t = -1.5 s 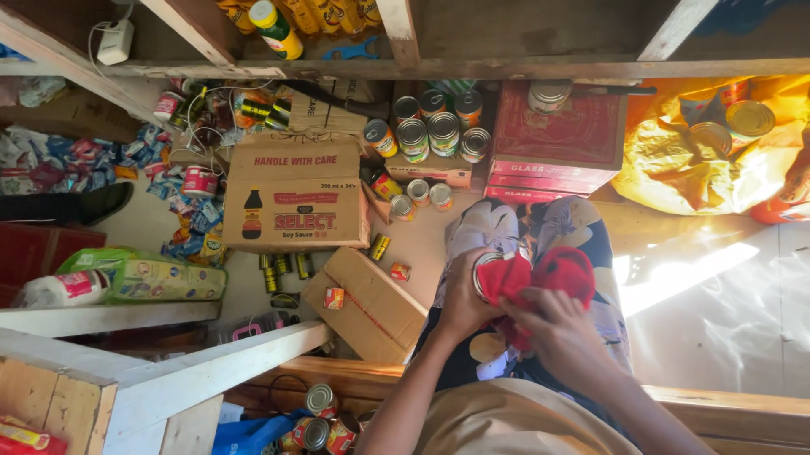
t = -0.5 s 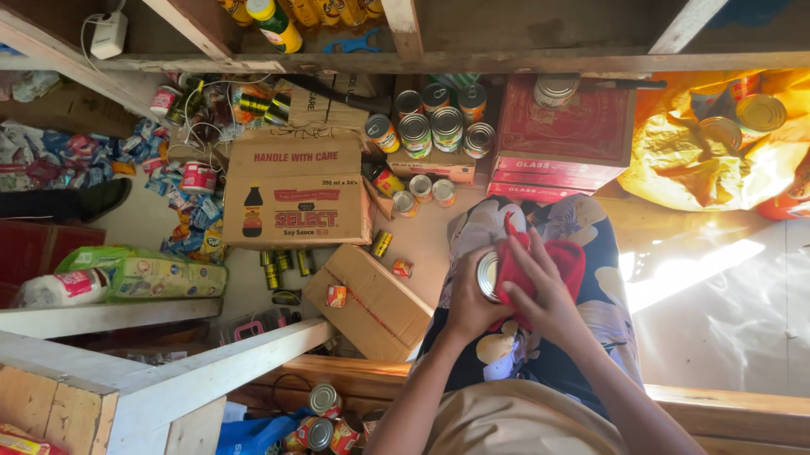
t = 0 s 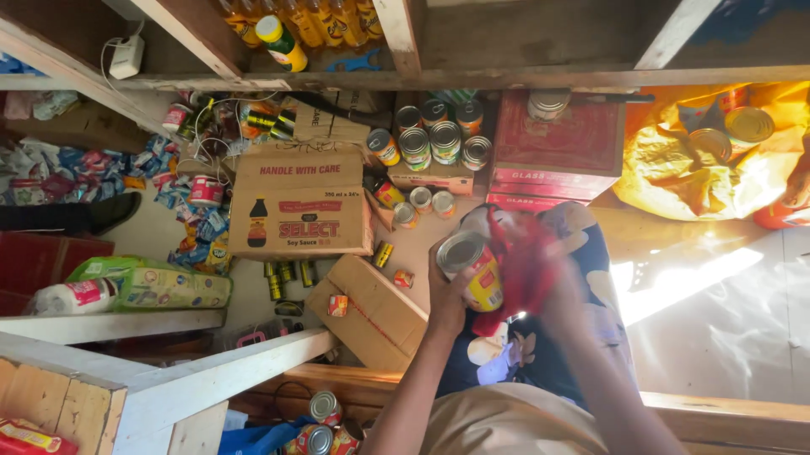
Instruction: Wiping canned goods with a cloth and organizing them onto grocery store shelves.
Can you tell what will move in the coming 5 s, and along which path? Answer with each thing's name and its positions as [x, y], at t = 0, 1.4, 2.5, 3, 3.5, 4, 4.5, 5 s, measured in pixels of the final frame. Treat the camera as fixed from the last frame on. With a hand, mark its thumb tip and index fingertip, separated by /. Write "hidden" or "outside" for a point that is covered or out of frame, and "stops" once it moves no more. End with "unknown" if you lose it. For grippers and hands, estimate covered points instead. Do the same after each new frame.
red cloth: [521, 272] [502, 225] [539, 257] [547, 266] [506, 222] [508, 302] [493, 212] [493, 212]
yellow and red Alaska milk can: [472, 270] [513, 295] [490, 255] [481, 256] [514, 284] [478, 238] [550, 135] outside
left hand: [477, 272]/[454, 242] [507, 286]/[497, 248] [453, 240]/[494, 228] [440, 237]/[482, 223] [509, 284]/[503, 237] [478, 224]/[464, 199] [588, 184]/[504, 79] outside
right hand: [552, 246]/[522, 221] [532, 228]/[516, 229] [531, 269]/[535, 237] [541, 279]/[550, 245] [533, 243]/[506, 244] [523, 313]/[541, 260] [530, 204]/[595, 112] outside

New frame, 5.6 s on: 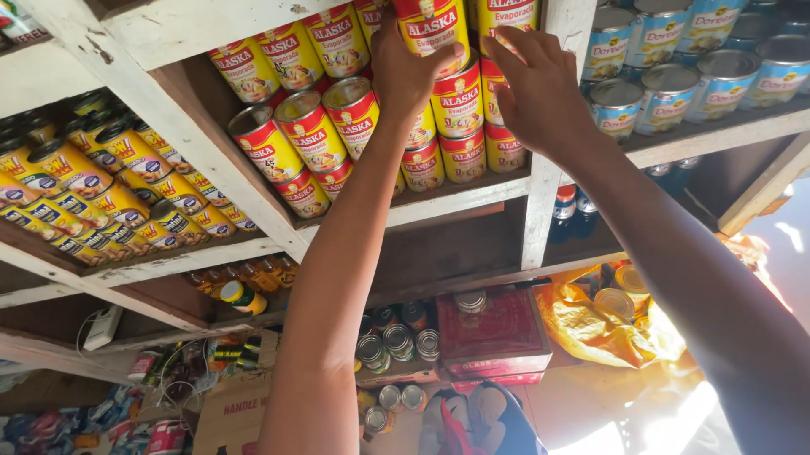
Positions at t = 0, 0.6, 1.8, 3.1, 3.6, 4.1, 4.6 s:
red cloth: [456, 432] [456, 432] [456, 432] outside outside [476, 444] [467, 449]
yellow and red Alaska milk can: [432, 28] [448, 35] [453, 35] hidden hidden hidden hidden
yellow and red Alaska milk can: [423, 387] [423, 387] [423, 387] [423, 387] [401, 387] [349, 383] outside
left hand: [460, 45]/[420, 4] [471, 51]/[435, 8] [465, 76]/[430, 17] [450, 441]/[425, 437] [440, 400]/[417, 416] [408, 422]/[383, 398] outside/[422, 427]
right hand: [502, 91]/[487, 40] [501, 98]/[479, 53] [531, 83]/[517, 50] outside unknown

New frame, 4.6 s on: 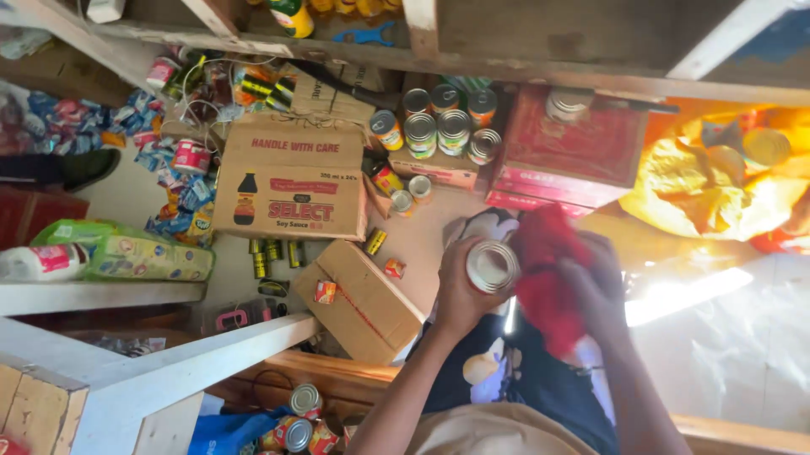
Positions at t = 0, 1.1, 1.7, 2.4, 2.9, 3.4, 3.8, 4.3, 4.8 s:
red cloth: [552, 276] [520, 264] [533, 254] [534, 270] [542, 266] [540, 274] [551, 302] [564, 309] [569, 297]
yellow and red Alaska milk can: [492, 267] [485, 277] [487, 279] [484, 273] [485, 271] [486, 268] [468, 268] [474, 295] [495, 306]
left hand: [516, 287]/[477, 239] [501, 282]/[480, 251] [520, 300]/[495, 252] [507, 289]/[488, 258] [513, 291]/[493, 252] [498, 286]/[479, 246] [473, 280]/[468, 251] [462, 281]/[486, 270] [498, 296]/[478, 257]
right hand: [566, 265]/[569, 235] [502, 323]/[497, 290] [497, 297]/[502, 258] [479, 333]/[477, 288] [492, 315]/[517, 267] [498, 323]/[485, 299] [475, 322]/[486, 277] [499, 330]/[510, 276] [518, 310]/[533, 259]

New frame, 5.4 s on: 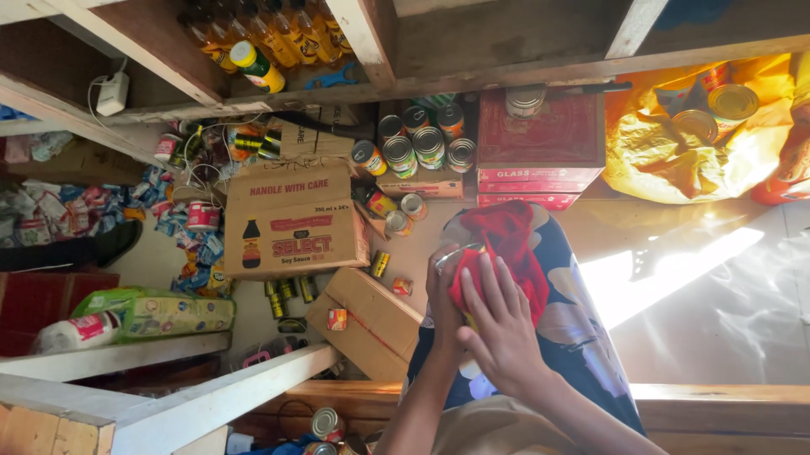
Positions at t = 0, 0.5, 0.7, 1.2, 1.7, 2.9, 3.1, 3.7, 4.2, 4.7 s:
red cloth: [506, 250] [503, 236] [503, 250] [503, 245] [501, 252] [510, 255] [507, 264] [507, 256] [508, 238] [506, 281]
yellow and red Alaska milk can: [458, 268] [484, 288] [450, 266] [468, 277] [451, 272] [465, 283] [455, 277] [459, 276] [470, 288] [462, 245]
left hand: [477, 276]/[464, 250] [451, 263]/[441, 238] [451, 270]/[451, 246] [429, 263]/[467, 249] [417, 259]/[469, 244] [429, 276]/[475, 261] [420, 272]/[476, 262] [420, 272]/[477, 259] [459, 282]/[449, 254] [466, 239]/[448, 216]
right hand: [458, 328]/[466, 273] [490, 286]/[502, 243] [468, 318]/[479, 263] [520, 284]/[515, 249] [489, 340]/[482, 294] [493, 346]/[495, 291] [482, 372]/[476, 321] [481, 369]/[488, 308] [495, 293]/[493, 242] [528, 279]/[504, 273]

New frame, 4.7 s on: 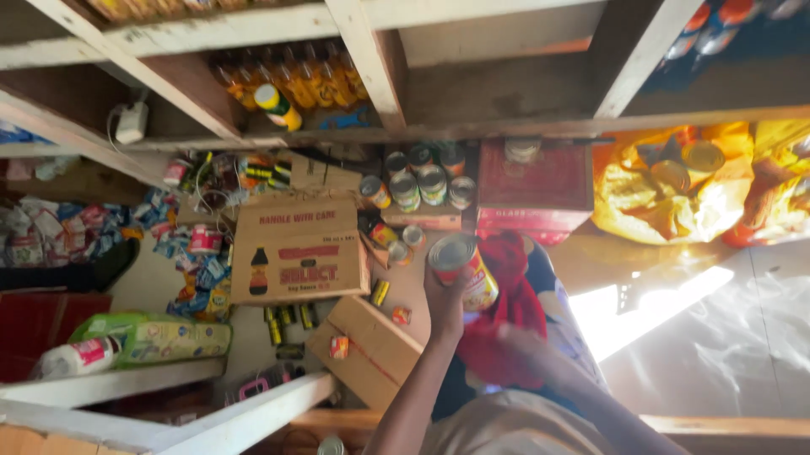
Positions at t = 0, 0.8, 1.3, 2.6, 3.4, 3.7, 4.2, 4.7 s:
red cloth: [504, 310] [487, 270] [487, 270] [487, 270] [487, 270] [487, 270] [487, 270] [490, 293]
yellow and red Alaska milk can: [463, 273] [484, 52] outside outside outside outside outside hidden
left hand: [468, 268]/[451, 245] [498, 52]/outside outside outside outside outside outside [437, 276]/[429, 265]
right hand: [525, 308]/[502, 301] [496, 128]/[521, 15] outside outside outside outside [505, 213]/[510, 172] [483, 375]/[462, 332]

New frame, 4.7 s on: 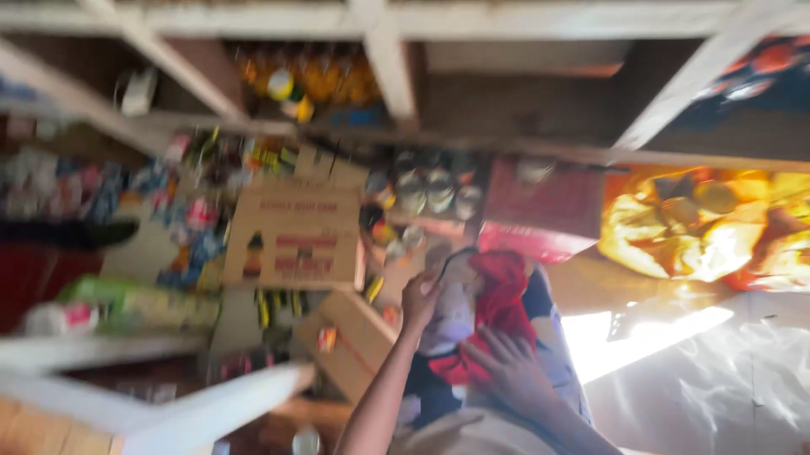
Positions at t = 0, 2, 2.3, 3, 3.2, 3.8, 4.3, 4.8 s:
red cloth: [494, 310] hidden [494, 294] [500, 292] [500, 285] [500, 294] [509, 293] [507, 293]
yellow and red Alaska milk can: hidden [391, 263] [385, 264] [469, 314] [473, 326] [465, 317] [474, 320] [482, 323]
left hand: [440, 285]/[433, 273] [411, 285]/[387, 264] [392, 282]/[371, 247] [487, 337]/[466, 293] [496, 347]/[476, 301] [492, 341]/[485, 311] [489, 341]/[481, 309] [493, 348]/[475, 299]

